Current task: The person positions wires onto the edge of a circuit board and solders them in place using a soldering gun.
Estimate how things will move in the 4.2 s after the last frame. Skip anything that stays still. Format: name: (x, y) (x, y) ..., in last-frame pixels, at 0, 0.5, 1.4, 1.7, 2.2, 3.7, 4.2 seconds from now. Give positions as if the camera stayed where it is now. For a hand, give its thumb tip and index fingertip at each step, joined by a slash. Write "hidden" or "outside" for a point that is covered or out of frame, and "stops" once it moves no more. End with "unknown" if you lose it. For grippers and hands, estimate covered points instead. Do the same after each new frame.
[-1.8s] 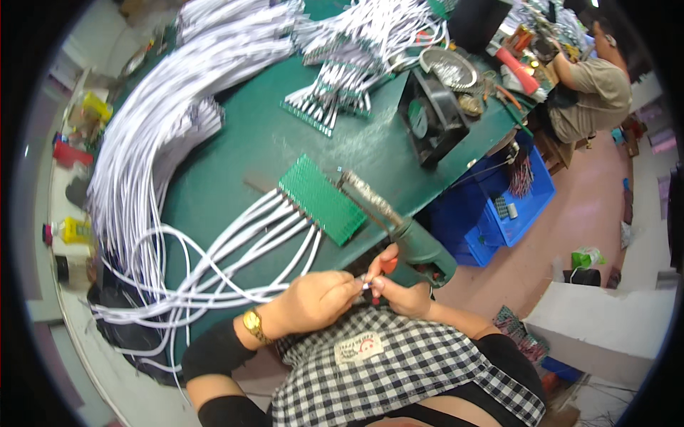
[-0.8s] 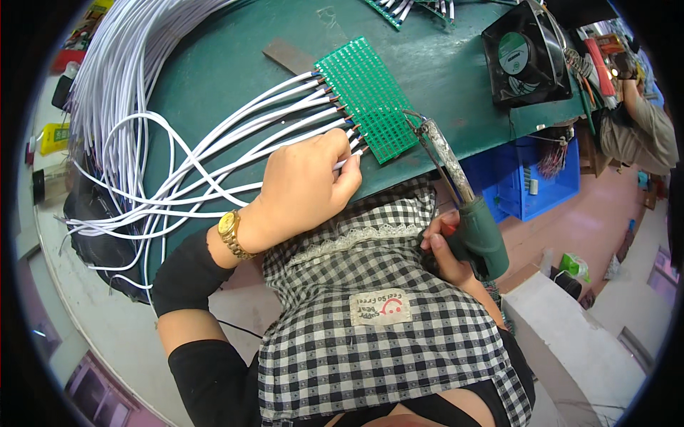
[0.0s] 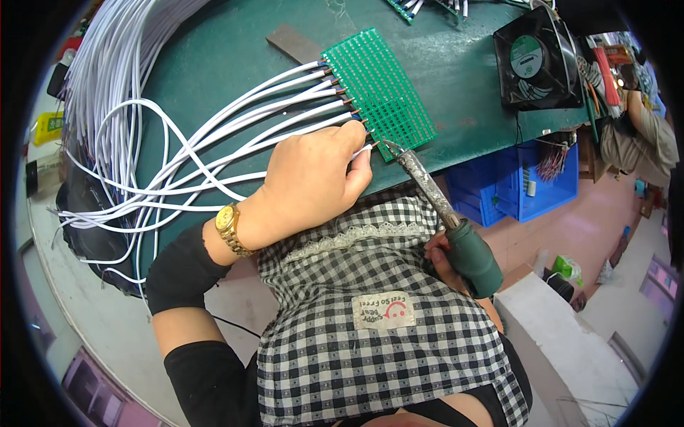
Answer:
green soldering gun: (462, 237) (462, 235) (483, 228) (487, 212) (475, 205) (487, 193) (504, 190)
left hand: (361, 156)/(347, 157) (365, 156)/(350, 158) (367, 171)/(354, 159) outside outside unknown
right hand: (428, 249)/(429, 244) (428, 253)/(429, 242) (448, 242)/(450, 226) (451, 229)/(457, 210) (444, 223)/(448, 220) (453, 209)/(464, 192) (463, 204)/(475, 185)

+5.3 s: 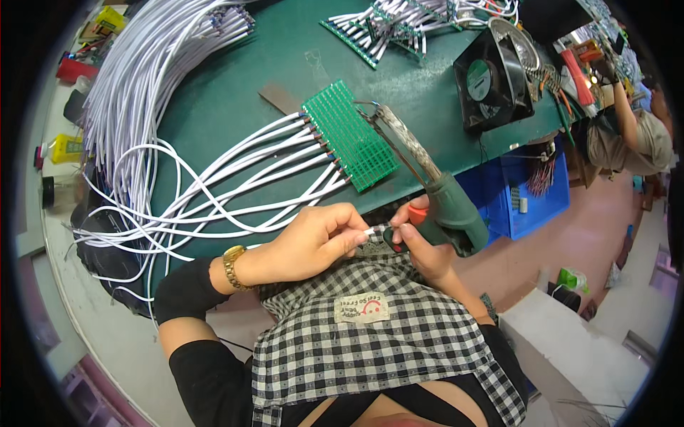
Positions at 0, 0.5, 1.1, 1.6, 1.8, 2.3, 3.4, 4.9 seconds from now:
green soldering gun: (445, 194) (437, 188) (438, 203) (446, 243) (451, 248) (449, 263) (461, 269) (474, 234)
green circuit board with attached wires: (349, 135) (349, 135) (349, 135) (349, 135) (349, 135) (349, 135) (349, 135) (324, 161)
white cable: (230, 253) (234, 251) (224, 238) (229, 232) (232, 233) (237, 231) (238, 232) hidden
left hand: (364, 237)/(361, 238) (361, 236)/(356, 234) (347, 215)/(342, 210) (341, 198)/(332, 199) (345, 197)/(334, 201) (346, 197)/(336, 201) (348, 198)/(337, 204) (245, 211)/(272, 203)
right hand: (401, 227)/(412, 197) (382, 228)/(396, 197) (395, 237)/(401, 206) (413, 264)/(415, 241) (420, 269)/(422, 246) (418, 275)/(418, 267) (430, 273)/(430, 264) (445, 251)/(452, 228)

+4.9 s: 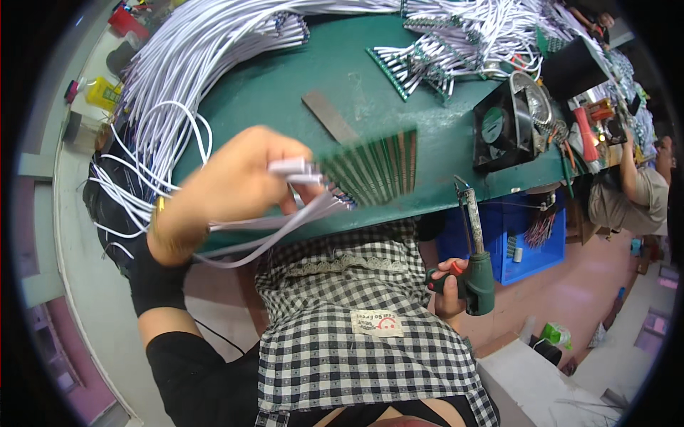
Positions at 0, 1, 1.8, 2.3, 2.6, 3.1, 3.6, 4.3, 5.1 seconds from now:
green soldering gun: (478, 267) (490, 195) (447, 207) (436, 221) (430, 222) (428, 220) (441, 200) (429, 222) (419, 242)
green circuit board with attached wires: (372, 168) (358, 163) (355, 175) stops
left hand: (284, 197)/(312, 196) (317, 149)/(313, 144) (318, 163)/(307, 170) (315, 165)/(308, 167) (315, 165)/(309, 165) (312, 165)/(306, 165) (316, 159)/(309, 162) (312, 164)/(308, 159) (321, 164)/(311, 167)
right hand: (449, 279)/(458, 260) (464, 229)/(461, 208) (420, 246)/(416, 224) (414, 256)/(411, 234) (413, 262)/(408, 241) (409, 261)/(405, 247) (414, 240)/(415, 218) (400, 259)/(400, 228) (395, 272)/(396, 253)

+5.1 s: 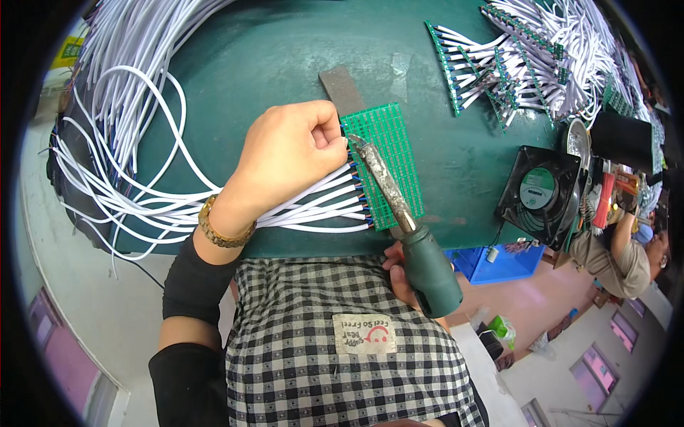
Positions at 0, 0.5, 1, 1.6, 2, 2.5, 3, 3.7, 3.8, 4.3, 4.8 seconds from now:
green soldering gun: (418, 246) (413, 240) (413, 245) (434, 240) (434, 243) (428, 240) (429, 245) (421, 248) (423, 249) (419, 245) (418, 253)
left hand: (338, 143)/(326, 143) (338, 144)/(322, 141) (334, 146)/(319, 141) (333, 142)/(319, 138) (324, 157)/(322, 153) (337, 152)/(337, 146) (340, 152)/(333, 147) (336, 153)/(327, 150) (343, 153)/(331, 148) (338, 153)/(325, 148) (338, 149)/(326, 144)
right hand: (385, 268)/(391, 250) (386, 267)/(394, 249) (386, 265)/(397, 248) (398, 265)/(405, 240) (398, 263)/(402, 242) (393, 259)/(396, 244) (394, 265)/(397, 249) (386, 275)/(393, 254) (388, 274)/(396, 253) (385, 266)/(394, 249) (383, 273)/(393, 251)

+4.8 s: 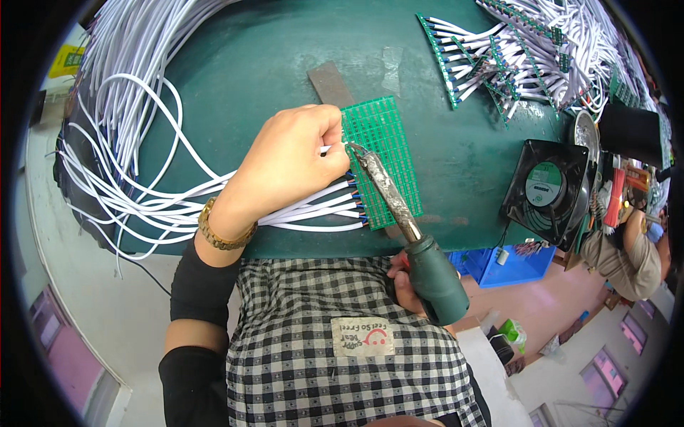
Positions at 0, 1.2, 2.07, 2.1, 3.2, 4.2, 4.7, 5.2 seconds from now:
green soldering gun: (423, 255) (471, 245) (466, 245) (465, 245) (443, 261) (439, 262) (437, 261) (456, 266)
left hand: (335, 147)/(323, 143) (330, 142)/(315, 138) (331, 172)/(334, 162) (329, 172)/(332, 161) (340, 166)/(328, 165) (337, 170)/(324, 171) (342, 169)/(327, 170) (344, 168)/(327, 168)
right hand: (387, 276)/(398, 254) (449, 287)/(438, 247) (423, 286)/(429, 245) (423, 285)/(428, 245) (407, 277)/(408, 265) (405, 282)/(407, 261) (405, 277)/(412, 267) (410, 279)/(421, 256)

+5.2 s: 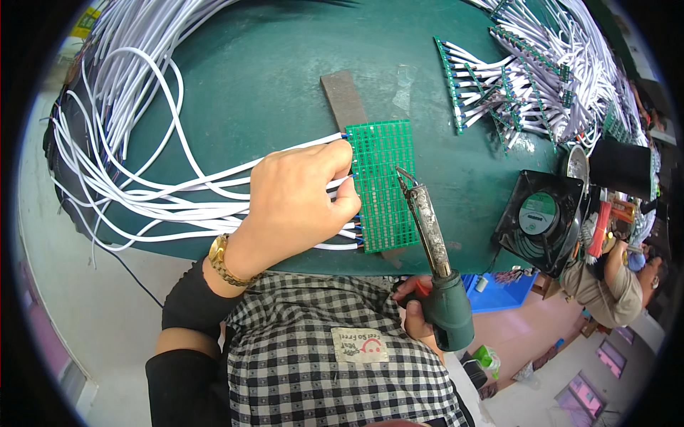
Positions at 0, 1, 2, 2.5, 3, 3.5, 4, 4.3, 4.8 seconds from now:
green soldering gun: (447, 290) (437, 283) (441, 286) (441, 287) (441, 287) (439, 292) (428, 289) (425, 288) (455, 291)
left hand: (347, 182)/(331, 180) (335, 201)/(339, 190) (349, 186)/(341, 185) (344, 184)/(335, 184) (345, 185)/(329, 182) (342, 186)/(327, 180) stops
right hand: (400, 301)/(412, 279) (398, 296)/(408, 271) (396, 299)/(410, 272) (398, 299)/(411, 273) (396, 302)/(411, 276) (397, 305)/(400, 292) (399, 304)/(403, 294) (395, 305)/(401, 292) (414, 303)/(414, 289)

